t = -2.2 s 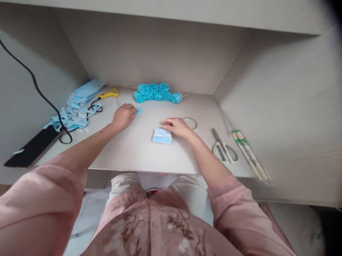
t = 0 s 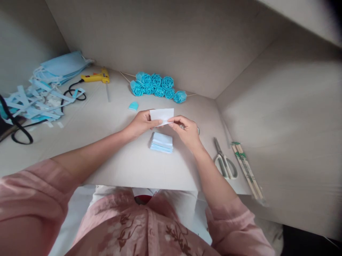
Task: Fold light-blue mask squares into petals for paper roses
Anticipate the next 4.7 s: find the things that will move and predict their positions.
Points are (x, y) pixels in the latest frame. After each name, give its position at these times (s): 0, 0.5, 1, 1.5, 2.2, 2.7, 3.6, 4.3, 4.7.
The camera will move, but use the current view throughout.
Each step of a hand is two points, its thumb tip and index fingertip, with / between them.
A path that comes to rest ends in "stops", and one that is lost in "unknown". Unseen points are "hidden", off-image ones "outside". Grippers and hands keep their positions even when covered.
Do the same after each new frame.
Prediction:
left hand: (166, 121)/(163, 118) (165, 120)/(163, 117) (165, 123)/(164, 114) (164, 122)/(165, 108) (167, 122)/(162, 127) (167, 121)/(159, 127) (165, 118)/(160, 124) (166, 119)/(159, 126) (165, 120)/(158, 126)
right hand: (170, 124)/(168, 122) (170, 122)/(170, 122) (170, 122)/(170, 115) (165, 126)/(167, 109) (167, 124)/(167, 111) (165, 126)/(164, 117) (169, 127)/(167, 111) (168, 123)/(167, 123) (168, 124)/(168, 121)

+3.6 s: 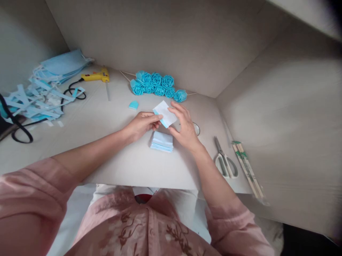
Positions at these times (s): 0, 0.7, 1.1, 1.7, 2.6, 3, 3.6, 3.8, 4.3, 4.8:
light-blue mask square piece: (165, 114) (164, 112) (163, 113) (163, 116) (165, 114) (168, 118) (169, 125) (167, 127) (166, 127) (165, 124)
left hand: (165, 117)/(160, 123) (166, 118)/(159, 125) (165, 118)/(159, 125) (166, 119)/(158, 126) (168, 123)/(160, 127) (166, 121)/(161, 124) (167, 124)/(165, 129) (167, 124)/(166, 128) (168, 122)/(166, 124) (165, 120)/(163, 122)
right hand: (170, 126)/(167, 110) (168, 122)/(167, 122) (168, 123)/(168, 120) (165, 125)/(165, 125) (168, 120)/(170, 108) (167, 122)/(166, 117) (167, 121)/(167, 116) (169, 120)/(169, 119) (172, 124)/(167, 124) (172, 122)/(166, 118)

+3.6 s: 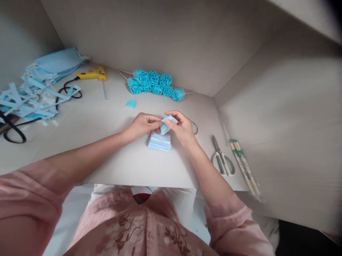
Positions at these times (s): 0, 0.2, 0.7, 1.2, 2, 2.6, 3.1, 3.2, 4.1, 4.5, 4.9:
light-blue mask square piece: (167, 124) (165, 126) (164, 126) (163, 123) (162, 124) (167, 119) (166, 118) (166, 118) (166, 118) (166, 120) (164, 115)
left hand: (165, 123)/(163, 128) (165, 123)/(164, 127) (166, 121)/(164, 123) (163, 119)/(161, 121) (163, 119)/(161, 121) (165, 121)/(161, 124) (164, 121)/(158, 126) (164, 122)/(158, 126) (162, 120)/(158, 126) (166, 122)/(160, 128) (163, 117)/(157, 124)
right hand: (165, 120)/(165, 115) (167, 119)/(167, 118) (170, 123)/(165, 123) (170, 121)/(164, 117) (163, 123)/(163, 125) (166, 120)/(168, 125) (165, 120)/(167, 124) (165, 120)/(169, 125) (167, 118)/(169, 124) (164, 121)/(167, 126) (169, 123)/(165, 115)

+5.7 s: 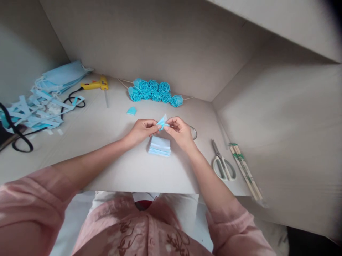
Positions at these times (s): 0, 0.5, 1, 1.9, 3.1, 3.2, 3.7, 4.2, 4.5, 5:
light-blue mask square piece: (162, 122) (164, 123) (163, 127) (162, 131) (161, 126) stops
right hand: (164, 127)/(166, 123) (163, 129)/(162, 123) (163, 128)/(163, 129) (166, 127)/(162, 127) (170, 121)/(165, 123) (169, 122)/(166, 124) (166, 126)/(166, 128) (165, 127)/(167, 128) (165, 128)/(167, 129) (166, 125)/(166, 127)

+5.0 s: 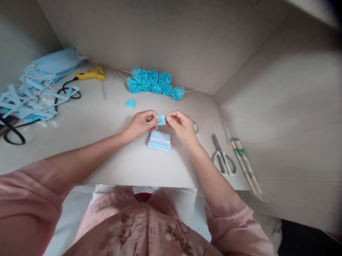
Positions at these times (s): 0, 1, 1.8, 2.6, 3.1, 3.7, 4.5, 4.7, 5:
thin roll of tape: (194, 127) (194, 127) (190, 127) (188, 128) (187, 127) (188, 126) (191, 125) stops
right hand: (167, 118)/(167, 120) (164, 121)/(164, 123) (188, 108)/(186, 112) (189, 131)/(186, 131) (191, 128)/(189, 126) (171, 117)/(165, 115) (168, 124)/(161, 122) (167, 124)/(161, 124) (162, 129)/(159, 122)

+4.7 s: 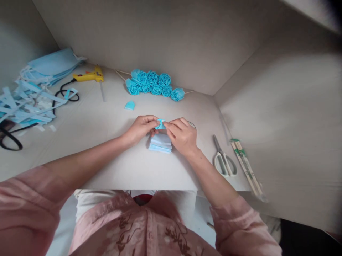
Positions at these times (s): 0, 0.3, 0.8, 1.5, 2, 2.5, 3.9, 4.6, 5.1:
thin roll of tape: (193, 127) (193, 127) (193, 127) (193, 127) (193, 127) (193, 127) (184, 127) (184, 129) (185, 130)
left hand: (163, 123)/(161, 127) (160, 121)/(158, 126) (164, 123)/(160, 128) (166, 126)/(160, 129) (166, 125)/(158, 129) (166, 132)/(158, 134) (163, 123)/(157, 127) (163, 124)/(157, 128) (167, 128)/(161, 134)
right hand: (168, 126)/(162, 126) (163, 132)/(160, 124) (165, 128)/(163, 115) (167, 125)/(165, 115) (168, 124)/(165, 115) (165, 126)/(164, 115) (180, 129)/(177, 123) (183, 122)/(180, 123) (180, 123)/(176, 123)

